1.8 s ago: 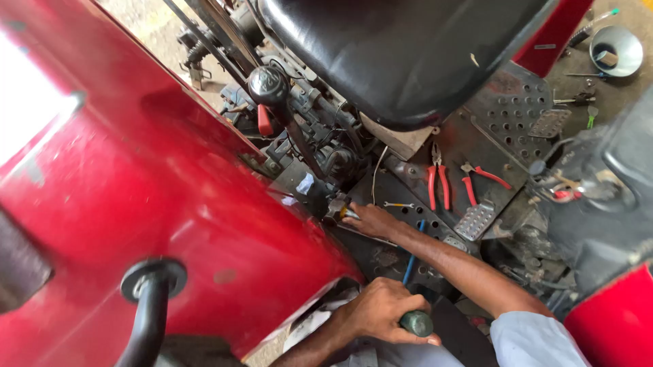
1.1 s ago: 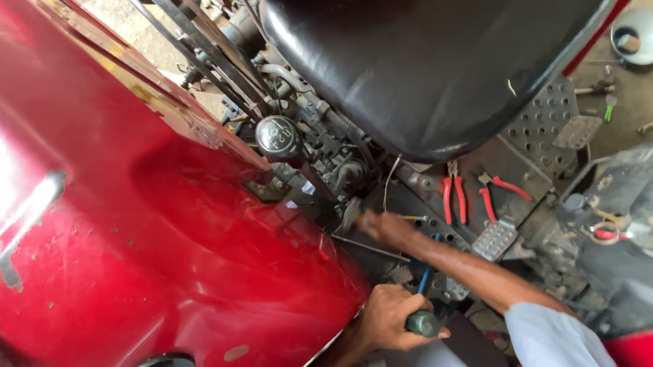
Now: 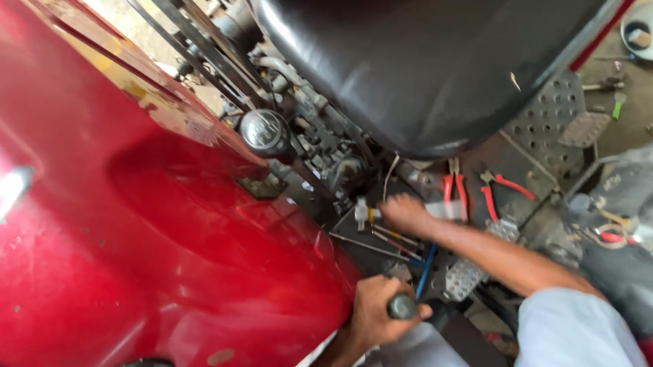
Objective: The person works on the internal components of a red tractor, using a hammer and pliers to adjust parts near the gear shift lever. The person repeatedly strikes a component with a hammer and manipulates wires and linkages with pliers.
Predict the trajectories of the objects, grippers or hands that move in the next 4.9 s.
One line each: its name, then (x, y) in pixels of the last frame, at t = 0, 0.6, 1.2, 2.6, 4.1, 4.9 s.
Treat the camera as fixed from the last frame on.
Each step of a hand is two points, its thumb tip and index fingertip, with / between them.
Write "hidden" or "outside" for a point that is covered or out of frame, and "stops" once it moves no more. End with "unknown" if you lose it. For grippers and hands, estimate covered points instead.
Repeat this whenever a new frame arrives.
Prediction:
hammer with steel handle and yellow collar: (403, 212) (406, 200) (399, 198) (397, 226) (456, 198) (489, 179)
long screwdriver with green handle: (399, 305) (400, 294) (397, 298) (399, 303) outside (482, 353)
left hand: (429, 313)/(409, 298) (428, 301)/(409, 290) (424, 306)/(406, 294) (425, 305)/(410, 294) outside outside
right hand: (386, 220)/(388, 215) (390, 204)/(389, 202) (383, 206)/(384, 203) (385, 230)/(382, 225) (451, 185)/(452, 188) (486, 164)/(491, 157)

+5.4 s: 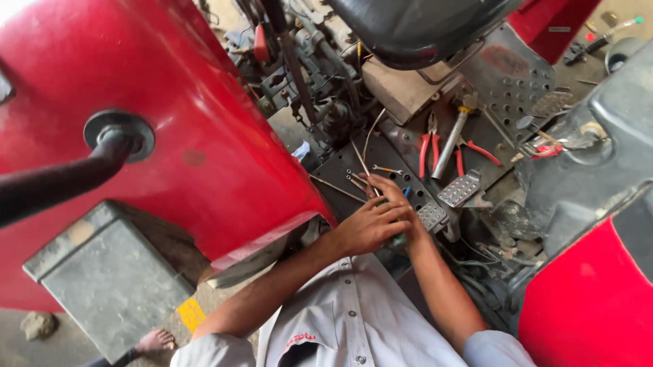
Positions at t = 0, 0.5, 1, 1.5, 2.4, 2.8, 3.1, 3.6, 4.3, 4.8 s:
long screwdriver with green handle: (374, 192) (376, 183) (395, 189) (424, 176) (406, 132) stops
left hand: (388, 233)/(409, 225) (377, 205)/(390, 189) (328, 131)/(316, 129) (328, 126)/(318, 127) (322, 121)/(318, 115) (321, 125)/(317, 118) (309, 132)/(305, 125) (322, 130)/(314, 124) (323, 109)/(321, 103) (324, 118)/(319, 115)
right hand: (374, 177)/(367, 175) (377, 175)/(365, 169) (393, 184)/(391, 178) (420, 185)/(419, 180) (404, 141)/(409, 149) (348, 117)/(349, 115) (337, 121)/(338, 120) (336, 108)/(336, 103) (332, 106)/(327, 100) (336, 125)/(334, 125)

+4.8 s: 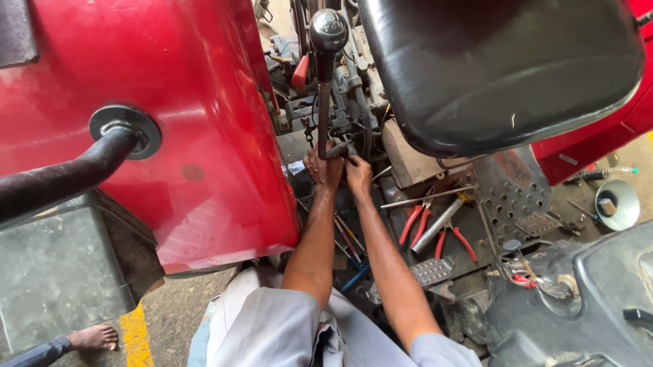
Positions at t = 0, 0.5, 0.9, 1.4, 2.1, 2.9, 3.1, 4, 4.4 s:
long screwdriver with green handle: (413, 201) (413, 201) (413, 201) (413, 201) (413, 201) (413, 201) (413, 201) (416, 222) (408, 211)
red-handled combination pliers: (418, 217) (418, 217) (418, 217) (418, 217) (418, 217) (421, 207) (425, 213) (393, 239) (411, 226)
left hand: (338, 152)/(335, 147) (333, 155)/(328, 153) (313, 157)/(317, 147) (328, 166)/(330, 153) (339, 163)/(336, 151) (348, 171)/(331, 155) (358, 179)/(352, 164) (361, 222)/(369, 218) (356, 212)/(363, 207)
right hand: (347, 160)/(345, 159) (339, 161)/(334, 161) (325, 128)/(322, 134) (375, 145)/(373, 140) (372, 196)/(375, 193) (402, 218)/(417, 213) (403, 230)/(424, 211) (410, 267)/(398, 253) (430, 244)/(416, 236)

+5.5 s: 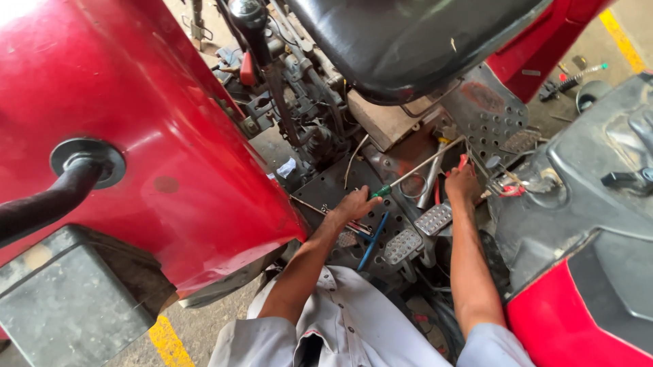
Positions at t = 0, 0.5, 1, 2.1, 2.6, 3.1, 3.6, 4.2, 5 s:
long screwdriver with green handle: (410, 173) (413, 187) stops
left hand: (379, 200)/(366, 201) (383, 239)/(381, 231) (357, 239)/(354, 236) (327, 202)/(330, 197) (300, 150)/(301, 146) (305, 148)/(307, 147) (310, 155)/(311, 152) (316, 156)/(315, 152) (317, 156)/(321, 152)
right hand: (454, 166)/(465, 167) (447, 165)/(455, 165) (425, 166)/(427, 162) (300, 136)/(307, 128) (313, 140)/(312, 125) (310, 141)/(316, 128) (325, 151)/(330, 135) (355, 174)/(356, 170) (362, 190)/(362, 186)

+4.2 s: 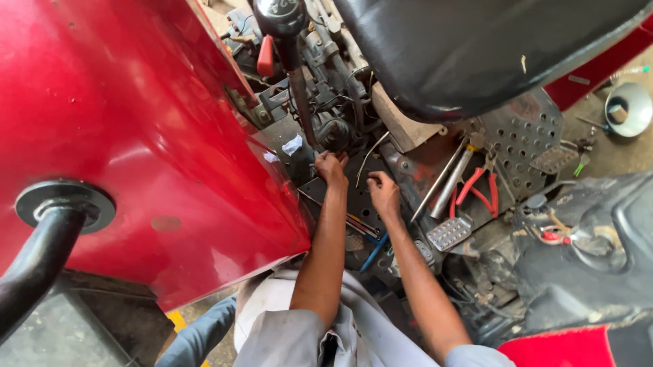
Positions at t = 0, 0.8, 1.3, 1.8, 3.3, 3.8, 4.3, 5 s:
small spanner with yellow band: (375, 201) (375, 201) (368, 178) (358, 174) (346, 158) stops
left hand: (329, 150)/(328, 144) (330, 150)/(335, 146) (333, 155)/(336, 151) (332, 159)/(335, 154) (340, 154)/(339, 156) (339, 153)/(338, 151) (340, 159)/(339, 153) (338, 159)/(336, 152)
right hand: (370, 179)/(372, 173) (374, 195)/(375, 191) (368, 182)/(373, 180) (360, 177)/(361, 174) (349, 168)/(349, 164) (346, 158)/(348, 159) stops

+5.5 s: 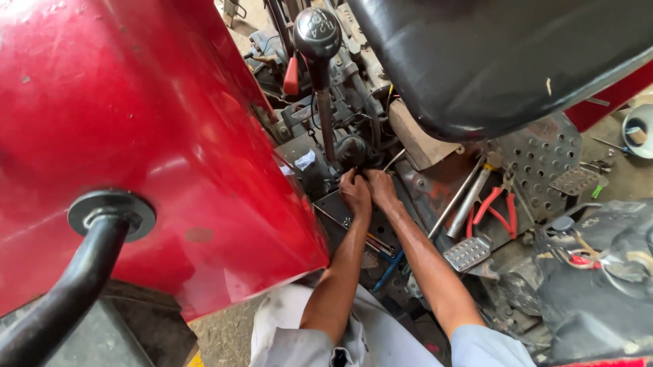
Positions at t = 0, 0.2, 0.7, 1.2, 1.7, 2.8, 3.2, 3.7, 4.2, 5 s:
hammer with steel handle and yellow collar: (472, 195) (472, 195) (472, 195) (472, 195) (472, 195) (472, 195) (472, 195) (472, 195) (472, 195) (500, 215)
small spanner with yellow band: (358, 172) (360, 175) (361, 177) (364, 176) (362, 173) (364, 174) (363, 171) (361, 173) (369, 177) (352, 185)
left hand: (356, 176)/(354, 168) (353, 175)/(354, 169) (352, 176)/(354, 171) (356, 172)/(356, 172) (353, 174)/(356, 169) (360, 166)/(365, 169) (359, 166)/(362, 169) (356, 168)/(360, 171) (360, 167)/(364, 168) (351, 191)/(350, 190)
right hand: (364, 177)/(363, 175) (361, 178)/(364, 177) (361, 179)/(366, 181) (369, 184)/(371, 183) (366, 179)/(370, 180) (368, 172)/(367, 177) (367, 170)/(367, 174) (364, 171)/(365, 176) (439, 177)/(443, 175) (509, 195)/(501, 201)

